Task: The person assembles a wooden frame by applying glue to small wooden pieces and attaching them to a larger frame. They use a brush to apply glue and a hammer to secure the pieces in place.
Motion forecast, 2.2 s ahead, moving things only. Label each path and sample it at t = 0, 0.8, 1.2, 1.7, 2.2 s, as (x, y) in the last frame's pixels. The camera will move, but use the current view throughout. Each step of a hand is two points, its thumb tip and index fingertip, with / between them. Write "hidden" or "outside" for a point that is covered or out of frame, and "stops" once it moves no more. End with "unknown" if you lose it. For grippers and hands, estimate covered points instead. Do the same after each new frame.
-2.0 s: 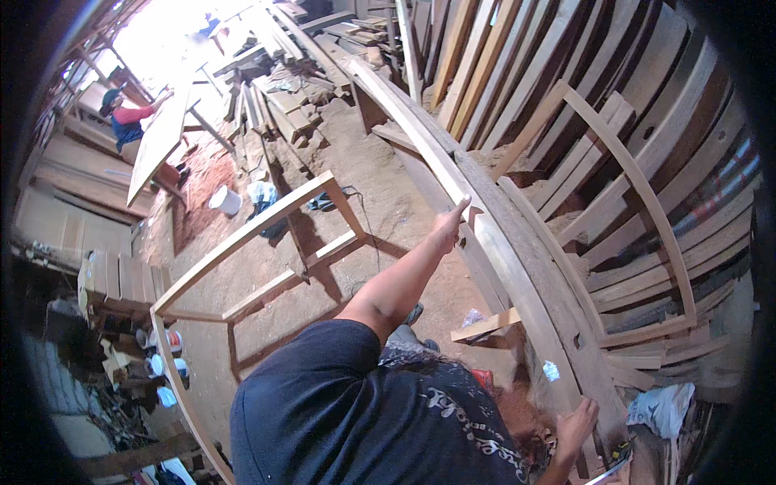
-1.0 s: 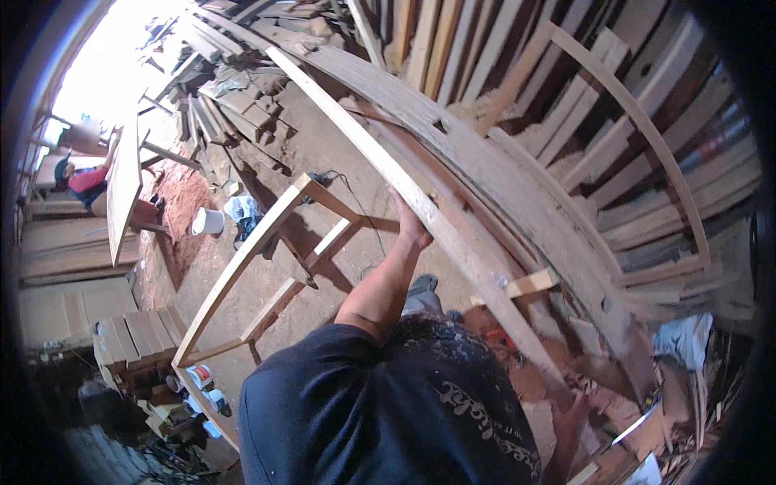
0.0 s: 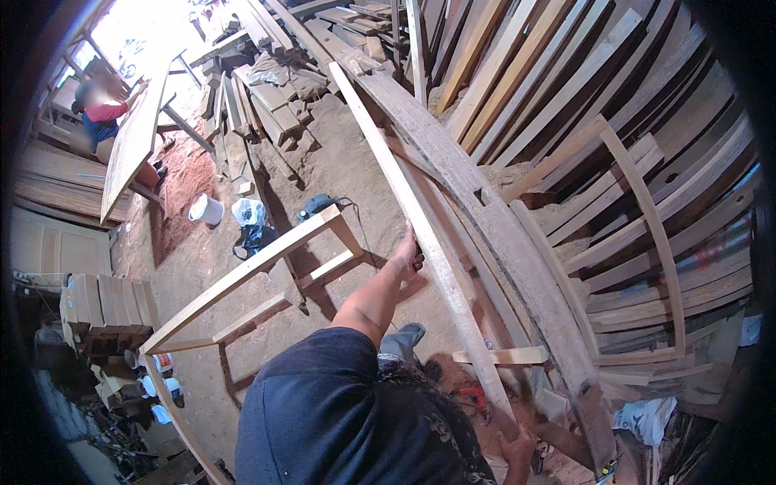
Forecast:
long wooden beam: (424, 236) (441, 272) (477, 328) (481, 336) (509, 335)
left hand: (407, 221)/(433, 242) (430, 330)/(421, 334) (468, 362)/(488, 337) (476, 351)/(486, 342) (494, 335)/(516, 320)
right hand: (497, 435)/(517, 425) (493, 426)/(514, 415) (501, 427)/(518, 414) (451, 430)/(458, 426) (522, 350)/(532, 347)

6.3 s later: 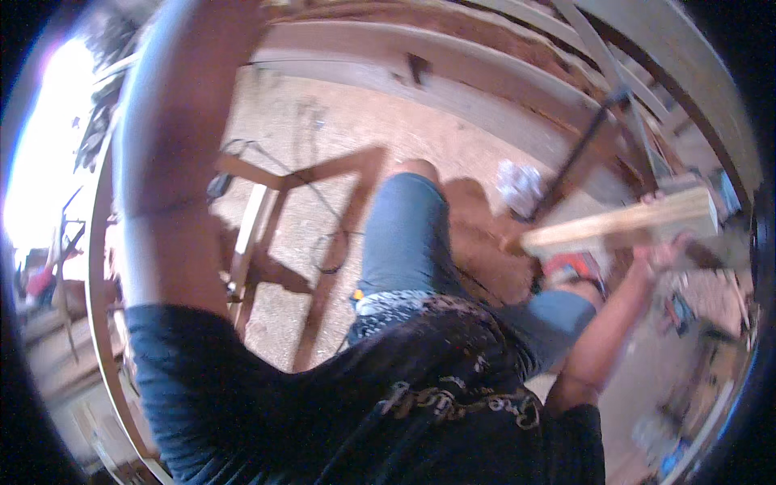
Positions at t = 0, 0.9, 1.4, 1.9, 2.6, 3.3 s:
long wooden beam: hidden outside outside (535, 5) (533, 7) (540, 15)
short tapered wooden leg: (616, 224) (583, 179) (560, 160) (557, 159) (562, 163) (570, 158)
right hand: (694, 235)/(669, 188) (606, 146)/(593, 126) (584, 113)/(577, 92) (581, 114)/(574, 91) (596, 109)/(597, 84) (613, 101)/(615, 85)

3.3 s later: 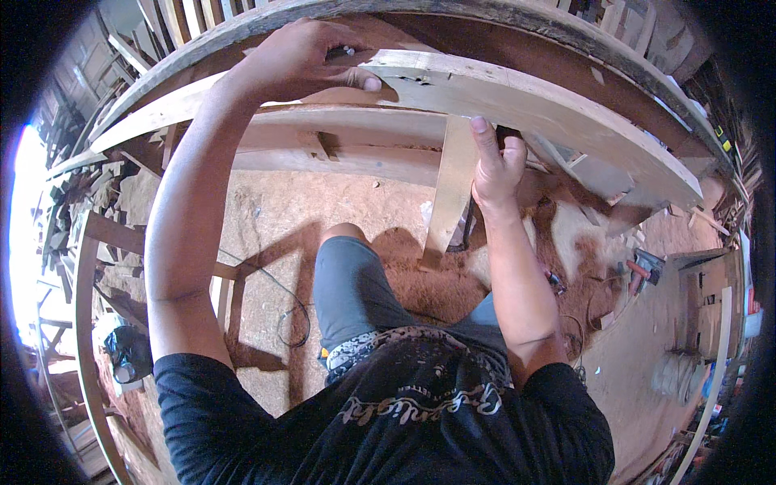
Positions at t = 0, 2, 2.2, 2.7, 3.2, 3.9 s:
long wooden beam: (394, 76) (406, 83) (405, 88) (405, 83) stops
left hand: (373, 84)/(363, 51) (382, 96)/(364, 59) (382, 101)/(368, 59) (379, 94)/(361, 57) (380, 93)/(366, 53) (385, 91)/(364, 51)
right hand: (472, 119)/(476, 105) (478, 128)/(476, 120) (474, 132)/(472, 125) (474, 129)/(478, 108) stops

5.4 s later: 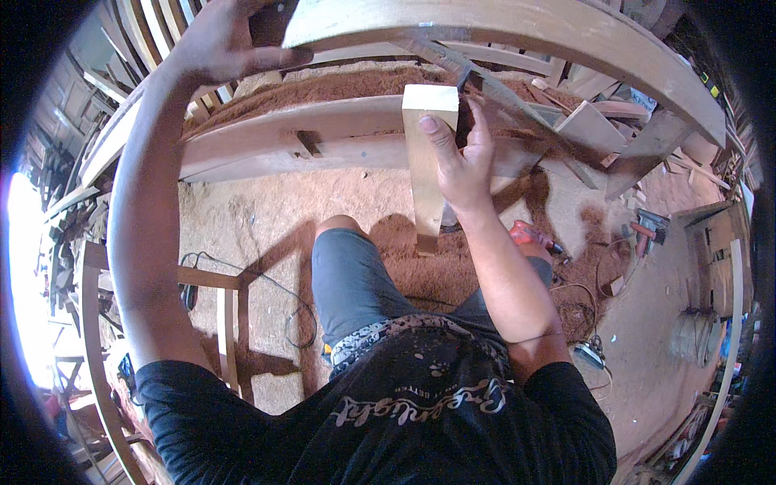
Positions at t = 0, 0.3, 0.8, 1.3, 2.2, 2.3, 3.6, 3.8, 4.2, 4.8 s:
long wooden beam: (346, 18) (349, 44) (350, 87) (351, 86) (349, 100) (349, 100) (349, 100) (349, 100) (411, 80) (392, 97)
short tapered wooden leg: (427, 170) (428, 172) (427, 179) (428, 177) (427, 187) (427, 185) (427, 175) (426, 174) (421, 179) (431, 176)
long metal nail: hidden hidden hidden hidden outside outside (450, 9) (439, 13) hidden hidden
long metal nail: hidden hidden hidden hidden (409, 28) (409, 27) outside outside outside outside
left hand: (289, 60)/(286, 6) (295, 65)/(304, 22) (305, 113)/(315, 65) (299, 111)/(310, 65) outside outside outside outside (422, 12)/(406, 20) (433, 31)/(414, 44)
right hand: (422, 121)/(435, 95) (424, 119)/(438, 97) (423, 129)/(440, 100) (432, 117)/(437, 96) (433, 124)/(436, 124) (432, 124)/(435, 123) (427, 115)/(432, 116) (429, 113)/(432, 112) (408, 117)/(416, 99) (562, 273)/(559, 278)

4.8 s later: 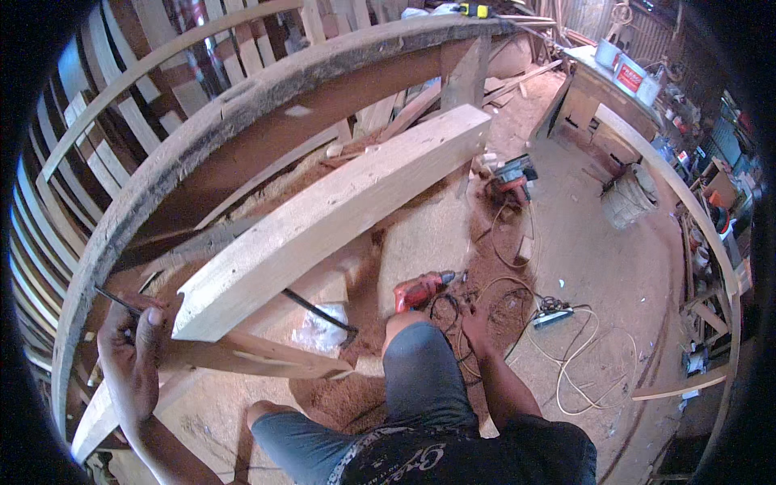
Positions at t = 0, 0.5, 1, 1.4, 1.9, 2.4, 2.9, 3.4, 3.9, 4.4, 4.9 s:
long wooden beam: (200, 313) (136, 292) (156, 315) (159, 338) (198, 343) (182, 390) (207, 442) (231, 456) (227, 425) (217, 371) (198, 351)
left hand: (154, 303)/(157, 314) (128, 288)/(124, 278) (159, 348)/(127, 293) (214, 328)/(182, 289) (218, 308)/(179, 263) (144, 318)/(133, 306) (193, 397)/(193, 355) (205, 426)/(204, 390) (212, 415)/(199, 388) (196, 396)/(183, 360) (184, 384)/(185, 346)
right hand: (461, 297)/(463, 300) (468, 410)/(473, 412) (484, 353)/(484, 354) (319, 302)/(307, 242) (268, 298)/(241, 245) (263, 332)/(254, 296) (284, 371)/(267, 335) (301, 436)/(283, 394) (260, 391)/(245, 361) (276, 406)/(278, 345) outside

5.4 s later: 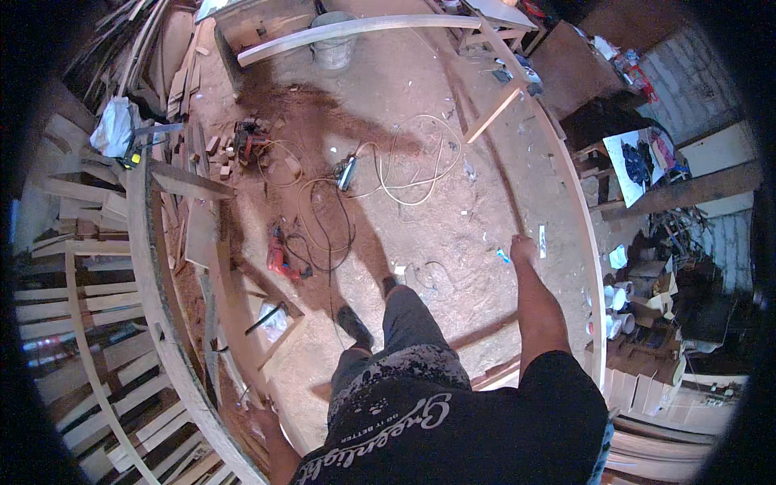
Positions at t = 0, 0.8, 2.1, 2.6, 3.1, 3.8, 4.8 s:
long wooden beam: (258, 400) (245, 409) (260, 401) (271, 410) stops
hammer with wooden handle: hidden (551, 109) (149, 293) (152, 294) hidden hidden hidden
left hand: (265, 403)/(244, 397) (258, 415)/(236, 412) (268, 402)/(254, 398) (274, 394)/(259, 388) stops
right hand: (515, 235)/(517, 237) (548, 134)/(561, 119) (166, 284)/(153, 270) (285, 350)/(280, 346) (272, 368)/(265, 369) (266, 363)/(265, 363) (265, 366)/(269, 367)

